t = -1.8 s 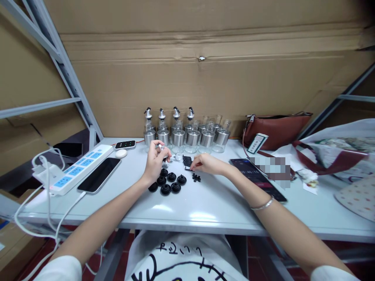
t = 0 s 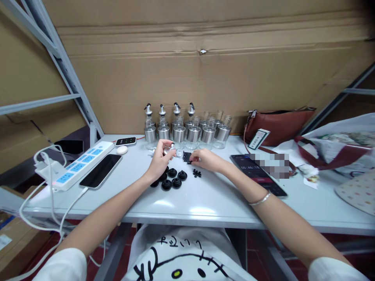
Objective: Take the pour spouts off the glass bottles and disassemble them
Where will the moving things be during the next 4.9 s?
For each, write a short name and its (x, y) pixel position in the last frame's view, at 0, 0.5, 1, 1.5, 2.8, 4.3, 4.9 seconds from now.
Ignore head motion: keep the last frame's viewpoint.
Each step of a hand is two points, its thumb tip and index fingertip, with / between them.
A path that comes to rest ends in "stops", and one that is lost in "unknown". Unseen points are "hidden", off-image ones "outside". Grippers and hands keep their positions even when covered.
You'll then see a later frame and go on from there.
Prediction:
silver pour spout: (169, 148) (172, 150) (180, 156) (174, 153) (175, 153) (185, 155) (176, 154)
left hand: (175, 150)/(171, 145) (179, 149)/(180, 148) (187, 156)/(184, 162) (180, 150)/(176, 151) (181, 152)/(177, 153) (181, 156)/(182, 154) (175, 147)/(166, 157)
right hand: (194, 163)/(190, 163) (188, 151)/(185, 149) (186, 157)/(183, 157) (192, 160)/(192, 160) (192, 165)/(199, 171) (186, 143)/(190, 154) (180, 152)/(187, 155)

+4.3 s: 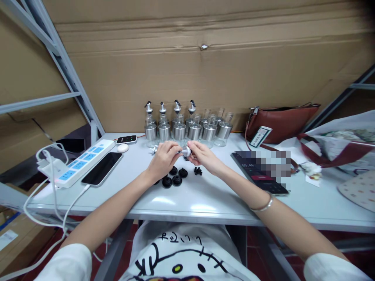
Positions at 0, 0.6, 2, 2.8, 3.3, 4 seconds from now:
silver pour spout: (185, 152) (176, 152) (179, 151) (177, 159) (175, 149) (178, 152)
left hand: (181, 154)/(182, 152) (175, 145)/(166, 155) (178, 148)/(173, 157) (180, 150)/(164, 162) (175, 144)/(167, 161) (179, 145)/(163, 162)
right hand: (187, 141)/(191, 152) (181, 149)/(188, 153) (179, 150)/(185, 157) (178, 163)/(187, 167) (181, 154)/(182, 153) (181, 150)/(189, 156)

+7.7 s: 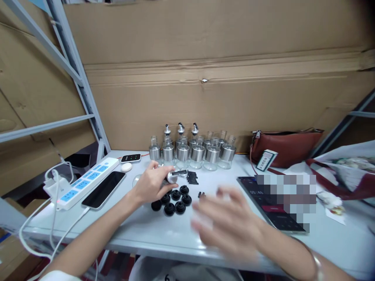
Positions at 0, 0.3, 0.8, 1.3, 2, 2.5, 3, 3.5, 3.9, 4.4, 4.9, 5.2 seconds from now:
silver pour spout: (172, 177) (176, 184) (194, 178) (204, 162) (202, 161) (196, 162) (181, 179) (177, 175) (175, 177) (176, 178) stops
glass bottle with steel sleeve: (139, 183) (142, 184) hidden hidden (157, 147) (156, 145) (155, 146) (155, 146) hidden hidden hidden hidden
thin black tube: (181, 173) (184, 182) (204, 182) (215, 166) (212, 165) (208, 165) (204, 170) (200, 174) (198, 177) (196, 187) stops
left hand: (177, 185)/(177, 171) (182, 193)/(183, 182) (161, 165)/(158, 162) unknown

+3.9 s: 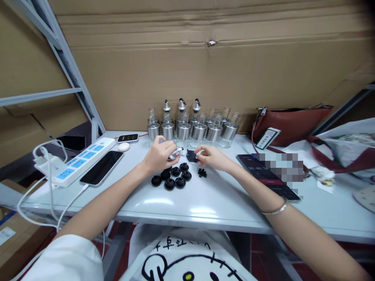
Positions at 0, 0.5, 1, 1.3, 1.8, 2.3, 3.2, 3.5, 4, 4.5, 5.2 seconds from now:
thin black tube: (198, 155) (196, 165) (195, 164) (194, 165) hidden hidden hidden hidden hidden hidden (198, 164)
left hand: (178, 153)/(173, 155) (180, 156)/(175, 157) (181, 157)/(176, 159) (181, 157)/(177, 157) (182, 159)/(182, 155) stops
right hand: (199, 156)/(196, 156) (198, 163)/(196, 165) (195, 159)/(193, 156) (196, 164)/(193, 156) (193, 161)/(192, 152) (192, 158)/(190, 150) (193, 157)/(191, 149) (194, 158)/(192, 150) (196, 157)/(194, 150) (193, 168)/(194, 156) (207, 157)/(202, 155)

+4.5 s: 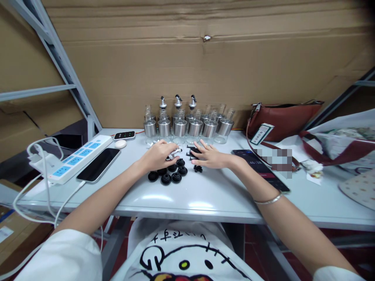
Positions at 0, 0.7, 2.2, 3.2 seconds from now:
left hand: (178, 157)/(179, 151) (178, 157)/(178, 149) (179, 157)/(179, 150) (186, 161)/(178, 156)
right hand: (189, 163)/(190, 152) (203, 153)/(198, 151) (197, 162)/(197, 161) (184, 148)/(192, 157)

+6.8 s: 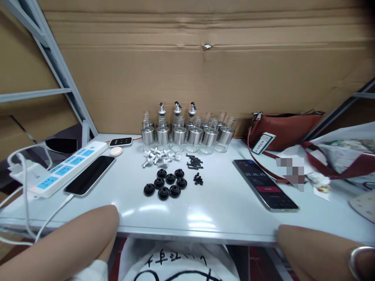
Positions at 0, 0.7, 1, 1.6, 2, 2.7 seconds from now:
silver pour spout: hidden hidden (196, 167) (179, 150) (178, 149) (179, 152)

